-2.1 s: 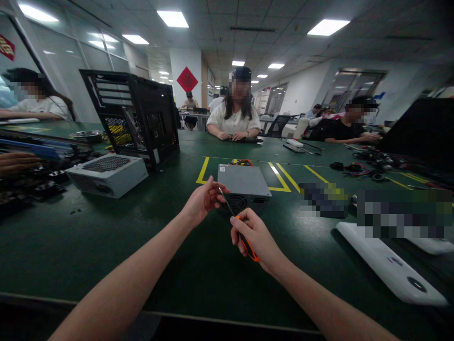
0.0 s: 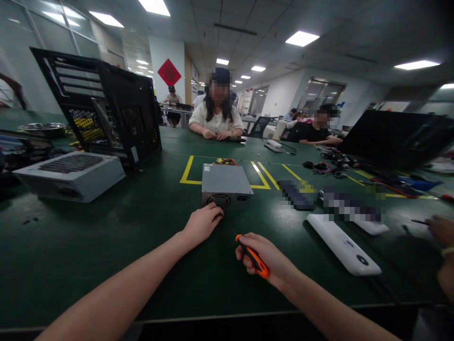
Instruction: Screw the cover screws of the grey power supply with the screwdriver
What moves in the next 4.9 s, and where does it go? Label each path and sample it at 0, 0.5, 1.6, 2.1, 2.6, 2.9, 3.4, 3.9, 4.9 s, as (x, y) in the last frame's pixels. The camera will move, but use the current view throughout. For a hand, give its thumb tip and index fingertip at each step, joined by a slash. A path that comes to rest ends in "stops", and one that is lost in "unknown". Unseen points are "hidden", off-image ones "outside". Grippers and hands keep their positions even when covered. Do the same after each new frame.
orange and black screwdriver: (245, 246) (257, 237) (248, 254) (234, 259) (233, 257) (233, 257) (243, 242) (242, 236) (241, 236)
small silver screw: hidden hidden hidden (224, 206) (225, 205) (226, 207) (234, 205) (235, 202) hidden
left hand: (221, 216)/(225, 216) (219, 217)/(224, 218) (219, 215)/(223, 215) (221, 200)/(224, 204) (221, 200)/(224, 202) (223, 202)/(226, 205) (222, 202)/(225, 205) (224, 205)/(226, 207) (222, 210)/(232, 203)
right hand: (239, 236)/(242, 241) (252, 224)/(255, 231) (240, 241)/(244, 248) (232, 247)/(231, 257) (232, 245)/(231, 255) (232, 245)/(230, 254) (242, 232)/(242, 242) (241, 227)/(240, 234) (242, 230)/(233, 228)

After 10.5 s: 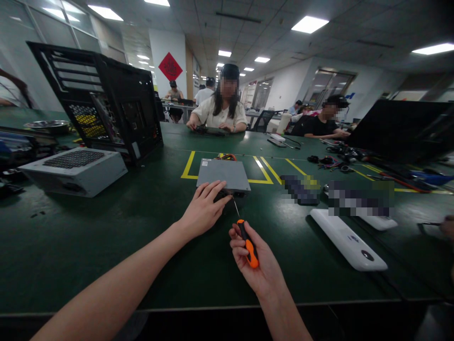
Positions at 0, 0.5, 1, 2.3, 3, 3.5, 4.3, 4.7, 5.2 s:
orange and black screwdriver: (243, 231) (244, 236) (253, 244) (239, 253) (240, 251) (238, 249) (257, 245) (261, 239) (241, 242)
small silver screw: hidden hidden hidden (226, 203) (228, 202) (225, 204) (248, 197) (250, 198) (230, 207)
right hand: (244, 226)/(236, 224) (244, 228)/(233, 226) (252, 236)/(243, 233) (240, 241)/(227, 245) (235, 245)/(233, 247) (232, 245)/(232, 247) (253, 238)/(252, 241) (257, 233)/(256, 234) (235, 235)/(236, 239)

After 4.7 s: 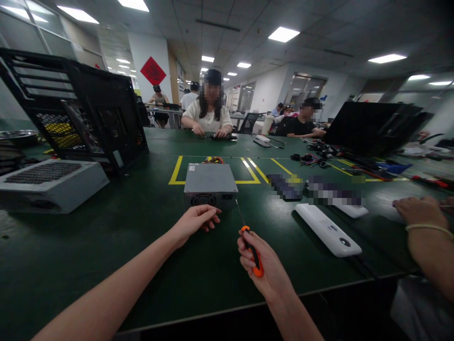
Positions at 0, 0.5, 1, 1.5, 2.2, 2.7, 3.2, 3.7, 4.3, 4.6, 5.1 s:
orange and black screwdriver: (248, 239) (229, 244) (225, 247) (224, 250) (225, 251) (227, 250) (230, 249) (246, 235) (229, 243) (230, 243) (251, 247)
small silver screw: (236, 200) (218, 210) (210, 202) (210, 203) (212, 203) (213, 204) (217, 204) (236, 199) (213, 205) (214, 204) (216, 202)
left hand: (218, 210)/(221, 213) (211, 200)/(219, 206) (209, 197)/(215, 204) (209, 197)/(213, 204) (212, 199)/(215, 204) (211, 199)/(215, 201) (212, 200)/(218, 200) (218, 211)/(221, 211) (212, 205)/(217, 205) (215, 207)/(218, 205) (213, 203)/(214, 201)
right hand: (244, 233)/(244, 234) (223, 238)/(225, 241) (219, 241)/(220, 246) (221, 242)/(220, 248) (222, 248)/(219, 248) (227, 242)/(220, 246) (227, 245)/(224, 246) (245, 228)/(243, 229) (228, 238)/(226, 239) (229, 239)/(226, 234) (253, 259)/(253, 241)

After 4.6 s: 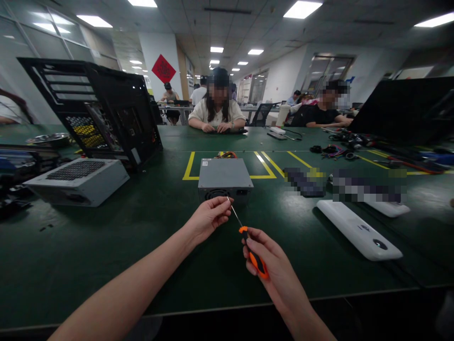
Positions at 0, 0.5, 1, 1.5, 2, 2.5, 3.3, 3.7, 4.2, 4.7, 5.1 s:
orange and black screwdriver: (248, 240) (270, 245) (266, 260) (267, 258) (265, 248) (271, 229) (270, 223) (270, 221) (271, 220) (274, 212) (272, 217)
small silver screw: (229, 200) (231, 197) (235, 208) (239, 213) (240, 207) (251, 193) (251, 193) hidden hidden hidden hidden
left hand: (230, 203)/(233, 200) (228, 199)/(229, 197) (234, 208)/(235, 207) (237, 210)/(238, 209) (236, 207)/(240, 200) (238, 211)/(239, 205) (235, 209)/(238, 204) (227, 206)/(233, 200) (224, 202)/(231, 194) stops
right hand: (246, 236)/(242, 231) (274, 259)/(272, 239) (263, 270)/(263, 254) (267, 269)/(267, 251) (264, 254)/(261, 244) (270, 231)/(269, 228) (273, 230)/(270, 222) (274, 236)/(271, 224) (274, 235)/(275, 222) (285, 231)/(280, 221) (277, 234)/(275, 221)

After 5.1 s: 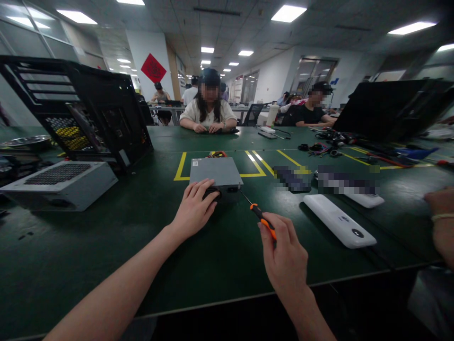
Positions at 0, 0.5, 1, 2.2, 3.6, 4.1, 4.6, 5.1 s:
orange and black screwdriver: (258, 212) (259, 213) (258, 213) (256, 217) (244, 218) (241, 218) (241, 215) (246, 213)
left hand: (214, 203)/(221, 194) (214, 203)/(220, 194) (214, 203)/(219, 194) (225, 207)/(237, 193) (224, 210)/(231, 197) (220, 209)/(228, 195) stops
right hand: (262, 228)/(260, 215) (266, 228)/(266, 218) (263, 229)/(268, 216) (259, 230)/(260, 217) (247, 230)/(242, 222) (245, 230)/(238, 223) (240, 229)/(238, 220) (248, 226)/(247, 215)

